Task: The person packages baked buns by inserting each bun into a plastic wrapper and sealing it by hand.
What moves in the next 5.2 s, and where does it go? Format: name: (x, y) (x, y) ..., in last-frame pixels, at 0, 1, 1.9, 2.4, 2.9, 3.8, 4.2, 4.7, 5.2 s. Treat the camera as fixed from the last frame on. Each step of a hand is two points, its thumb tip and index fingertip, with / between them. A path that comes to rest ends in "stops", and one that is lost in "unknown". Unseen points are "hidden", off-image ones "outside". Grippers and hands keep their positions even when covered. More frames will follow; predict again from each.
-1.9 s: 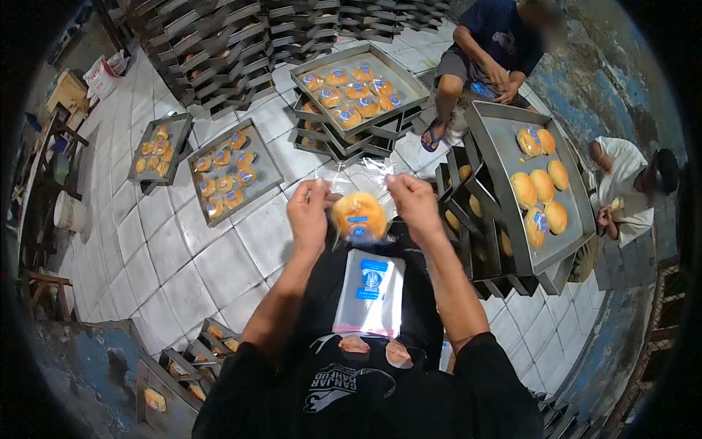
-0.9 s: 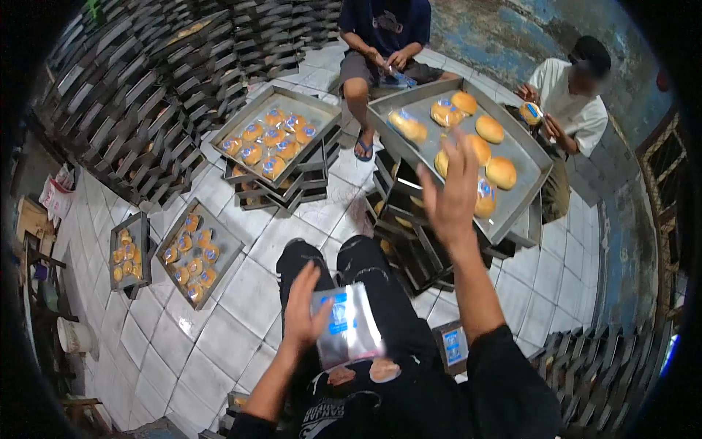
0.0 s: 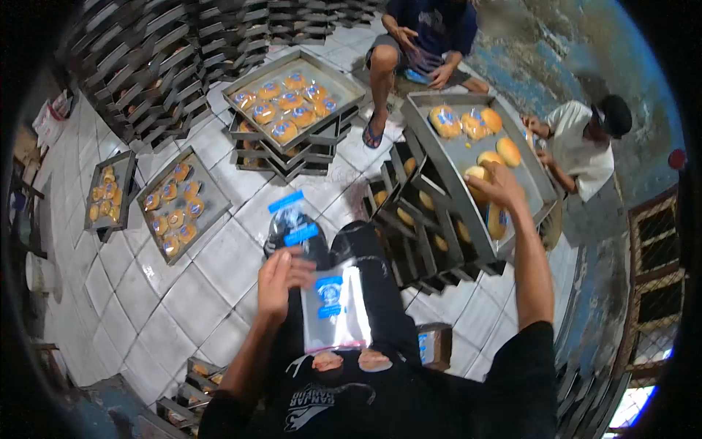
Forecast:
round golden bun: (477, 181) (299, 248) (294, 209) (299, 249) (305, 257) (323, 239) (307, 264) (300, 255) (467, 166)
clear wrapper with blue label: (293, 223) (290, 211) (294, 203) (300, 245) (307, 258) (322, 245) (305, 271) (300, 255) (467, 163)
left hand: (286, 252)/(301, 253) (283, 226)/(304, 220) (263, 205)/(298, 193) (264, 232)/(298, 228) (269, 223)/(284, 224) (291, 209)/(308, 216) (265, 222)/(282, 231) (274, 267)/(282, 274) (319, 300)/(320, 275)
right hand: (469, 180)/(482, 171) (314, 268)/(299, 240) (310, 253)/(301, 235) (316, 282)/(318, 266) (318, 226)/(326, 229) (357, 217)/(356, 234) (327, 223)/(334, 237) (325, 274)/(327, 278) (464, 229)/(482, 207)

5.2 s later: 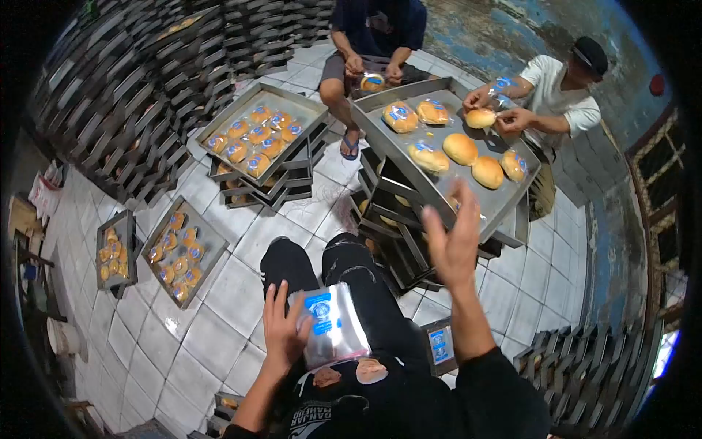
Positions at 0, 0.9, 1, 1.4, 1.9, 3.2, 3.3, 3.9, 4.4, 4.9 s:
round golden bun: (487, 171) (484, 185) (484, 189) (318, 285) (276, 271) (265, 252) (276, 250) (298, 275) (300, 277) (288, 264)
clear wrapper with blue label: (324, 315) (294, 258) (294, 249) (286, 231) (257, 244) (267, 249) (272, 249) (298, 274) (302, 281) (288, 265)
left hand: (305, 317)/(299, 293) (290, 278)/(298, 278) (286, 270)/(296, 270) (273, 231)/(280, 236) (252, 261)/(273, 252) (228, 254)/(253, 238) (230, 251)/(255, 236) (253, 262)/(267, 258) (246, 260)/(261, 264) (247, 283)/(254, 286)
right hand: (419, 221)/(432, 195) (477, 176)/(491, 173) (479, 190)/(492, 180) (329, 295)/(323, 275) (288, 300)/(268, 276) (274, 312)/(288, 310) (283, 329)/(298, 321) (284, 259)/(289, 257) (282, 252)/(293, 263) (299, 266)/(311, 279)

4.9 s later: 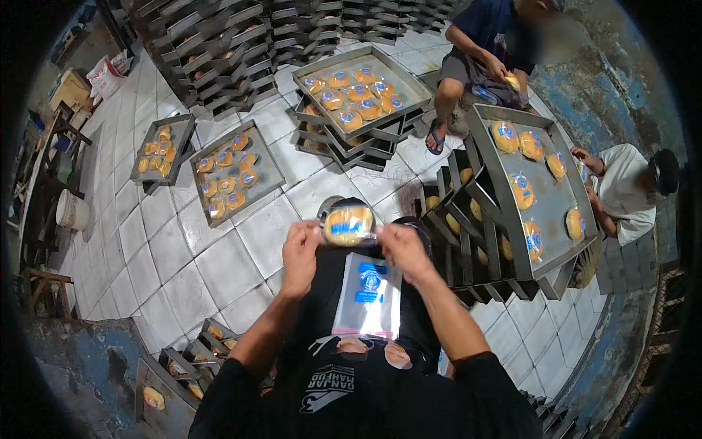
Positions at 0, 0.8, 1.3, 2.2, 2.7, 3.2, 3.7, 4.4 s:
round golden bun: (349, 225) (393, 88) stops
clear wrapper with blue label: (349, 226) (393, 88) stops
round golden bun: hidden hidden hidden (538, 206) (402, 232) (355, 210) (356, 190) (359, 230)
clear wrapper with blue label: hidden (384, 289) (347, 197) (374, 183) (388, 196) (362, 193) (356, 184) (358, 235)
left hand: (315, 227)/(320, 232) (358, 289)/(370, 280) (355, 228)/(361, 231) (361, 195)/(368, 198) (380, 196)/(398, 203) (365, 221)/(366, 205) (330, 179)/(358, 173) (335, 200)/(359, 202)
right hand: (377, 231)/(382, 248) (424, 295)/(436, 269) (436, 285)/(445, 263) (527, 217)/(537, 205) (407, 251)/(413, 235) (370, 243)/(367, 208) (371, 240)/(369, 228) (381, 222)/(381, 214)

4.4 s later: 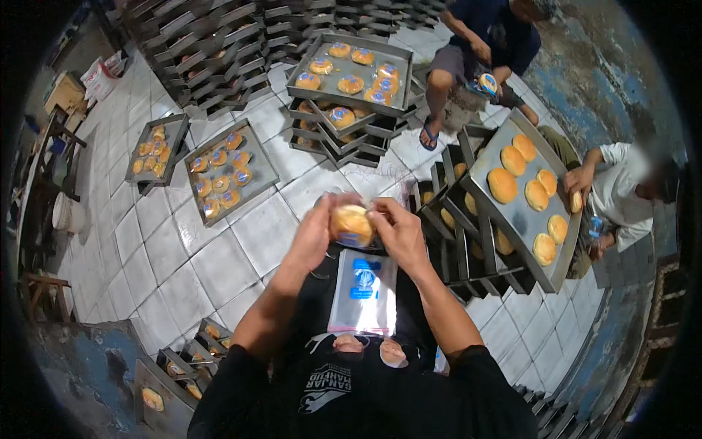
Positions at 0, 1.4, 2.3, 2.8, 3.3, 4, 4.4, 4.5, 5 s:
round golden bun: (352, 225) (517, 206) (524, 226) stops
clear wrapper with blue label: (351, 230) (515, 200) (526, 227) stops
round golden bun: (501, 184) (501, 184) (499, 186) (390, 241) (344, 221) (347, 194) (327, 194) (306, 190) (314, 196)
clear wrapper with blue label: hidden (377, 282) (339, 194) (364, 179) (332, 188) (348, 189) (330, 190) (309, 187) (317, 193)
left hand: (327, 196)/(352, 198) (367, 255)/(370, 226) (329, 217)/(340, 219) (352, 177)/(356, 183) (334, 200)/(349, 196) (308, 177)/(346, 173) (294, 183)/(323, 176) (279, 184)/(307, 174) (285, 187)/(310, 177)
right hand: (373, 217)/(374, 209) (513, 232)/(539, 218) (495, 176)/(512, 179) (400, 248)/(409, 223) (353, 248)/(348, 219) (341, 289)/(345, 284) (345, 302)/(355, 296) (347, 291)/(358, 287) (348, 251)/(357, 253)

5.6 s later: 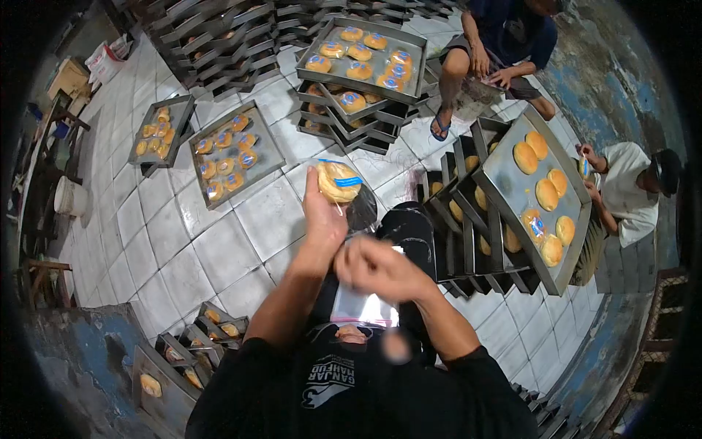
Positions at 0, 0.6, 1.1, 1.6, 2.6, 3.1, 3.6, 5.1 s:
round golden bun: (338, 182) (319, 176) (323, 191) (359, 213) (350, 229) (503, 176) (512, 171) (512, 171)
clear wrapper with blue label: (342, 182) (325, 175) (326, 185) (358, 213) (350, 229) (502, 170) (515, 167) (515, 167)
round golden bun: (551, 249) (551, 249) (551, 249) (551, 249) (551, 249) (551, 249) (551, 249) (353, 209)
clear wrapper with blue label: hidden hidden hidden hidden hidden (382, 270) (391, 269) (350, 172)
left hand: (305, 168)/(330, 161) (295, 165)/(320, 155) (306, 178)/(338, 174) (337, 184)/(349, 181) (319, 224)/(324, 235) (368, 239)/(370, 216) (388, 276)/(388, 275) (342, 184)/(366, 184)
right hand: (350, 284)/(359, 277) (354, 261)/(362, 247) (375, 250)/(381, 237) (378, 208)/(381, 199) (377, 243)/(378, 253) (515, 205)/(538, 190) (459, 269)/(461, 258) (368, 245)/(363, 214)

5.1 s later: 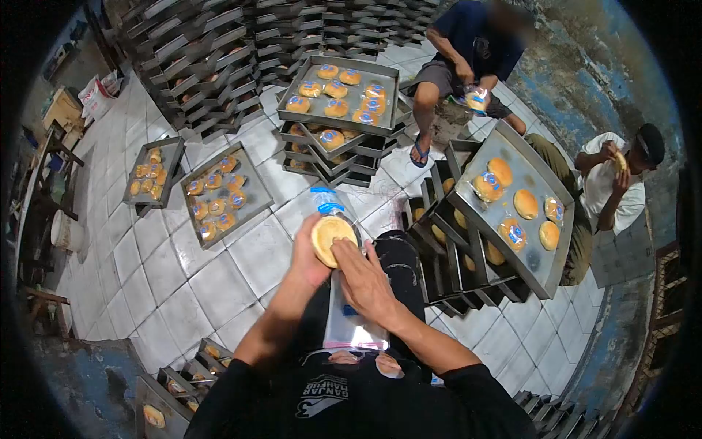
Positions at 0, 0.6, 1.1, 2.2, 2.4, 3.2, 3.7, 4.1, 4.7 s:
round golden bun: (333, 240) (341, 207) (332, 248) (442, 232) (537, 247) (540, 255) (542, 260) stops
clear wrapper with blue label: (328, 207) (342, 201) (335, 245) (444, 232) (540, 244) (542, 252) stops
round golden bun: (500, 171) (500, 171) (500, 171) (500, 171) (500, 171) (498, 170) (472, 156) (376, 230) (329, 228)
clear wrapper with blue label: hidden hidden hidden hidden (369, 297) (308, 235) (321, 203) (357, 196) (323, 206)
left hand: (322, 218)/(344, 217) (314, 199)/(346, 194) (305, 221)/(324, 213) (358, 236)/(357, 220) (357, 285)/(362, 261) (302, 226)/(304, 234) (309, 197)/(316, 199) (339, 193)/(356, 200) (314, 209)/(333, 199)
right hand: (349, 272)/(341, 244) (345, 259)/(345, 250) (352, 260)/(355, 247) (453, 254)/(469, 235) (521, 269)/(544, 255) (506, 159)/(513, 173) (472, 166)/(478, 153) (384, 243)/(385, 239) (345, 249)/(333, 220)

